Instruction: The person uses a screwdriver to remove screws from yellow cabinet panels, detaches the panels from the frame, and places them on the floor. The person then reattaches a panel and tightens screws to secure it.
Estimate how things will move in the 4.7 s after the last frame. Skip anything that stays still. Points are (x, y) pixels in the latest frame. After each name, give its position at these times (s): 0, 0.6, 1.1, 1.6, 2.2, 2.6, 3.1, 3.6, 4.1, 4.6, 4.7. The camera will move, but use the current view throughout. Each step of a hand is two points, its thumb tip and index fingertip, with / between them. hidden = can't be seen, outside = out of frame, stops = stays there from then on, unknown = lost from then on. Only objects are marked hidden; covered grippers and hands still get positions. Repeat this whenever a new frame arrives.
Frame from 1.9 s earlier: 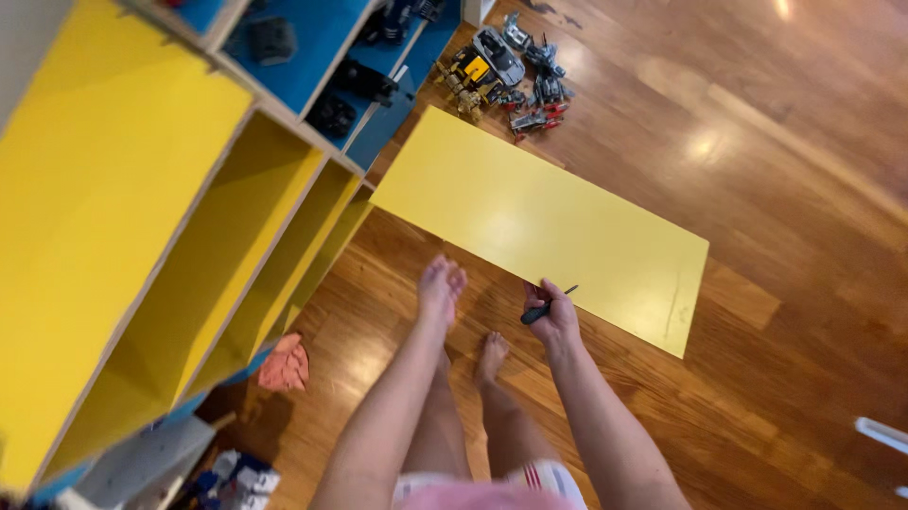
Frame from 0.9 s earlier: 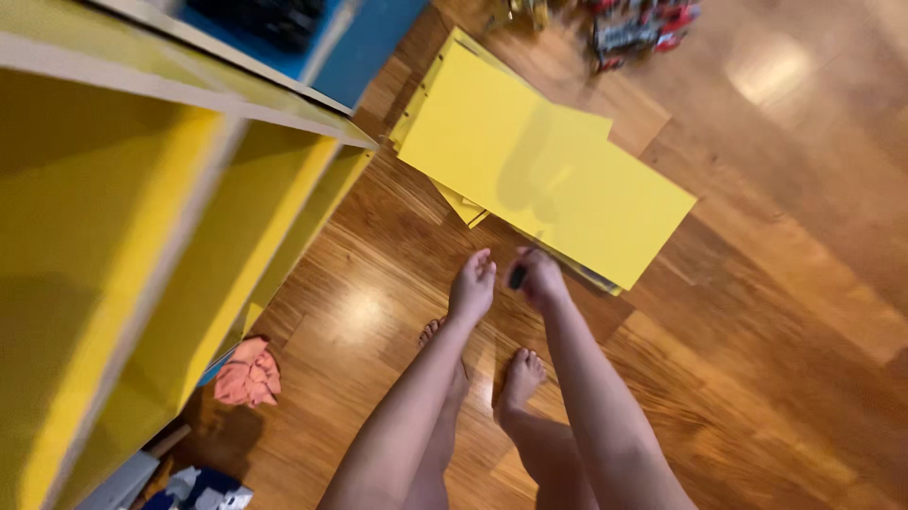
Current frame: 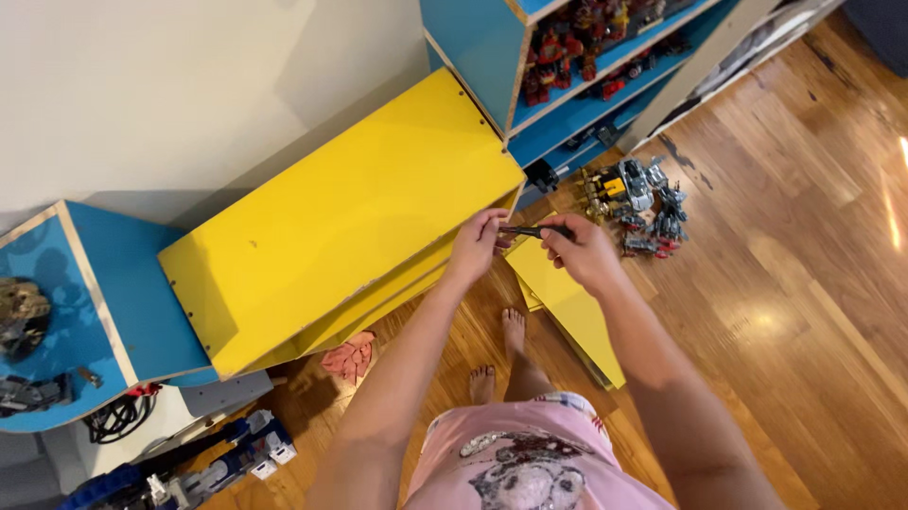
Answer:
black-handled screwdriver: (539, 231) (533, 260) (486, 265) (493, 266) (495, 281) (499, 285) (513, 187) (494, 184) (491, 185) (486, 181) (486, 179)
yellow cabinet: (343, 224) (343, 224) (304, 262) (306, 272) (333, 268) (336, 264) (325, 261) stops
left hand: (498, 218)/(509, 213) (465, 257)/(466, 228) (335, 326)/(347, 316) (323, 347)/(333, 334) (334, 352)/(336, 345) (380, 326)/(386, 327) (475, 238)/(475, 222) (463, 208)/(467, 193) (466, 207)/(471, 192) (488, 185)/(481, 189) (490, 185)/(481, 188)
right hand: (547, 232)/(544, 227) (514, 225)/(510, 226) (480, 219)/(477, 224) (488, 218)/(483, 226) (491, 231)/(489, 234) (489, 237)/(488, 240) (535, 145)/(536, 168) (501, 145)/(512, 174) (489, 151)/(506, 179) (473, 166)/(511, 173) (474, 164)/(513, 173)

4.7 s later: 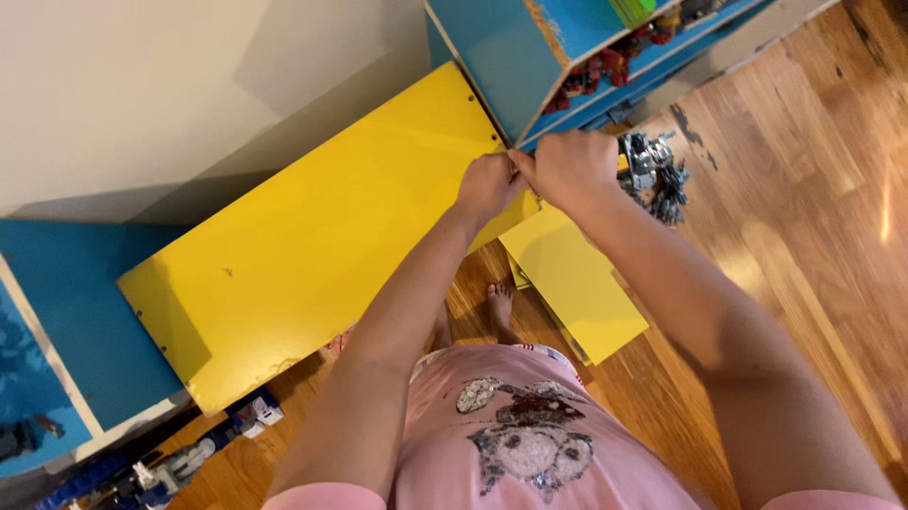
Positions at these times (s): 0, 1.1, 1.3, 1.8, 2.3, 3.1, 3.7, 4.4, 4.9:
left hand: (524, 176)/(513, 178) (513, 179)/(511, 175) (505, 176)/(504, 171) (533, 172)/(520, 174) (523, 180)/(521, 172) (522, 180)/(522, 172) (514, 182)/(509, 184) (523, 177)/(522, 171) (521, 171)/(520, 165)
right hand: (514, 159)/(558, 172) (513, 120)/(528, 155) (472, 164)/(502, 178) (549, 129)/(543, 144) (516, 147)/(531, 151) (517, 137)/(527, 167) (511, 136)/(523, 166) (515, 142)/(515, 165) (508, 160)/(548, 174)

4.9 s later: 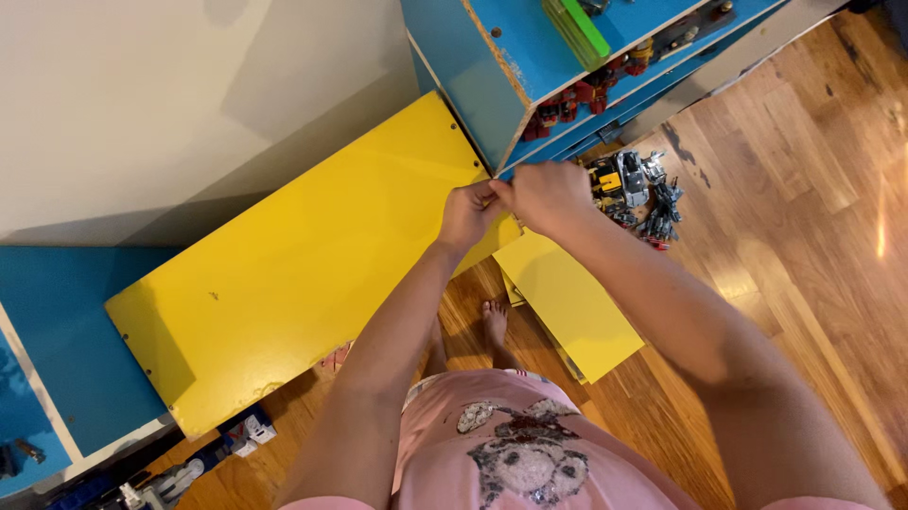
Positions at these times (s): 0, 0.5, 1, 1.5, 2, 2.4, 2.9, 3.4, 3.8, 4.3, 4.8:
right hand: (493, 189)/(533, 201) (512, 206)/(491, 195) (502, 187)/(526, 185) (495, 203)/(505, 184) (497, 209)/(522, 188) (514, 205)/(512, 187) (496, 184)/(526, 183) (498, 195)/(493, 182) (491, 186)/(515, 179) (488, 186)/(527, 197) (507, 202)/(507, 184)

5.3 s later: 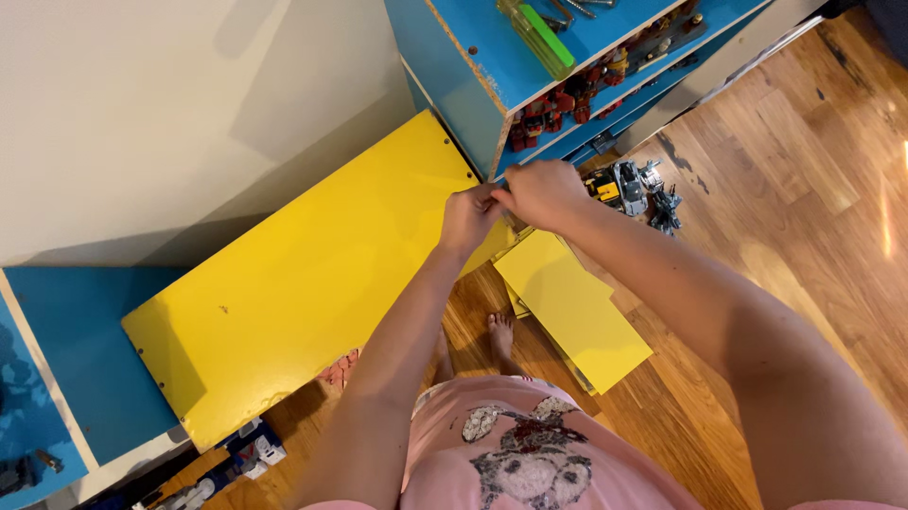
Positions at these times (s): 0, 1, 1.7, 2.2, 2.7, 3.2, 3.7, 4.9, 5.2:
right hand: (493, 198)/(520, 187) (495, 208)/(496, 193) (494, 216)/(480, 198) (497, 207)/(510, 193) (490, 192)/(518, 191) (492, 191)/(538, 200) (503, 211)/(505, 188) (492, 203)/(510, 196) (504, 208)/(505, 191)

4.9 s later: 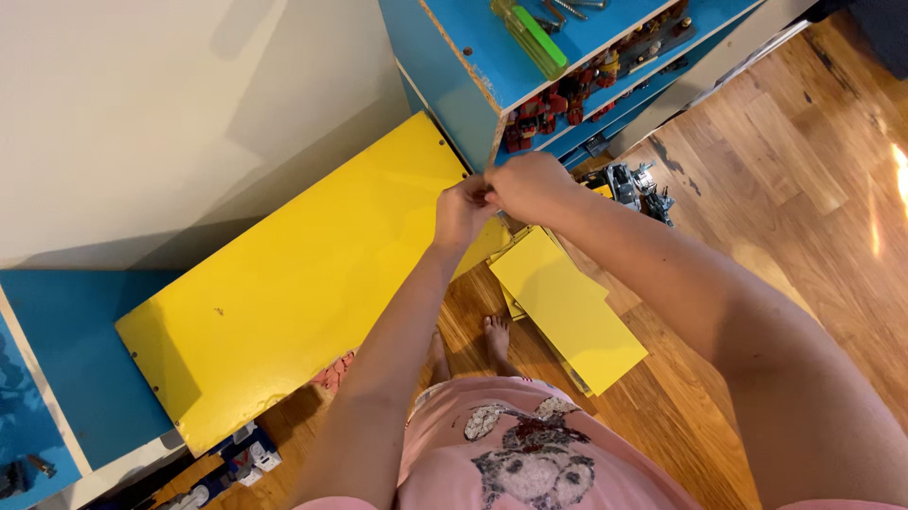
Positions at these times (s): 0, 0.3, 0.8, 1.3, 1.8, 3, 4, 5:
right hand: (489, 201)/(507, 193) (501, 206)/(501, 188) (500, 204)/(494, 193) (495, 188)/(499, 174) (500, 196)/(498, 176) (501, 195)/(505, 179) (507, 210)/(488, 197) (492, 186)/(506, 177)

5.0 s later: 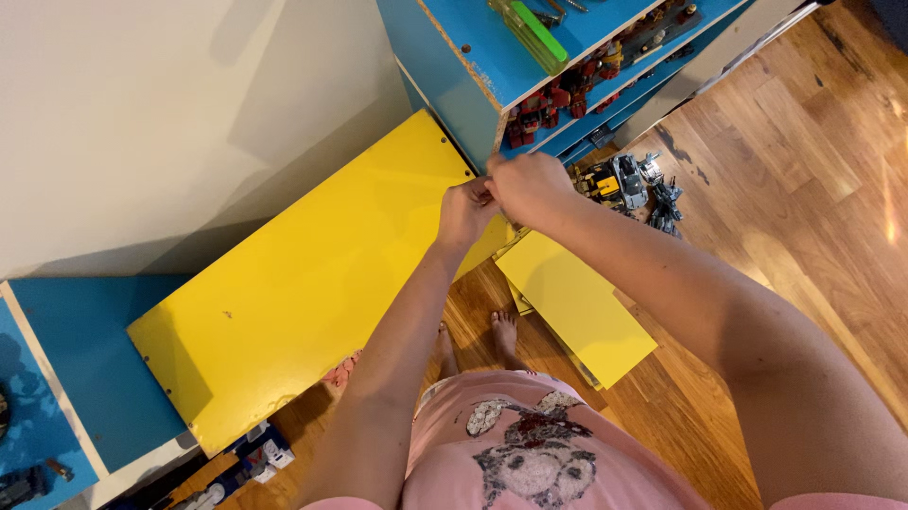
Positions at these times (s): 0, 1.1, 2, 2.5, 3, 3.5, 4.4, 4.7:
right hand: (490, 187)/(504, 178) (507, 200)/(490, 181) (494, 193)/(502, 182) (500, 195)/(501, 180) (494, 187)/(514, 180) (492, 195)/(516, 176) (504, 206)/(483, 190) (507, 197)/(514, 182)

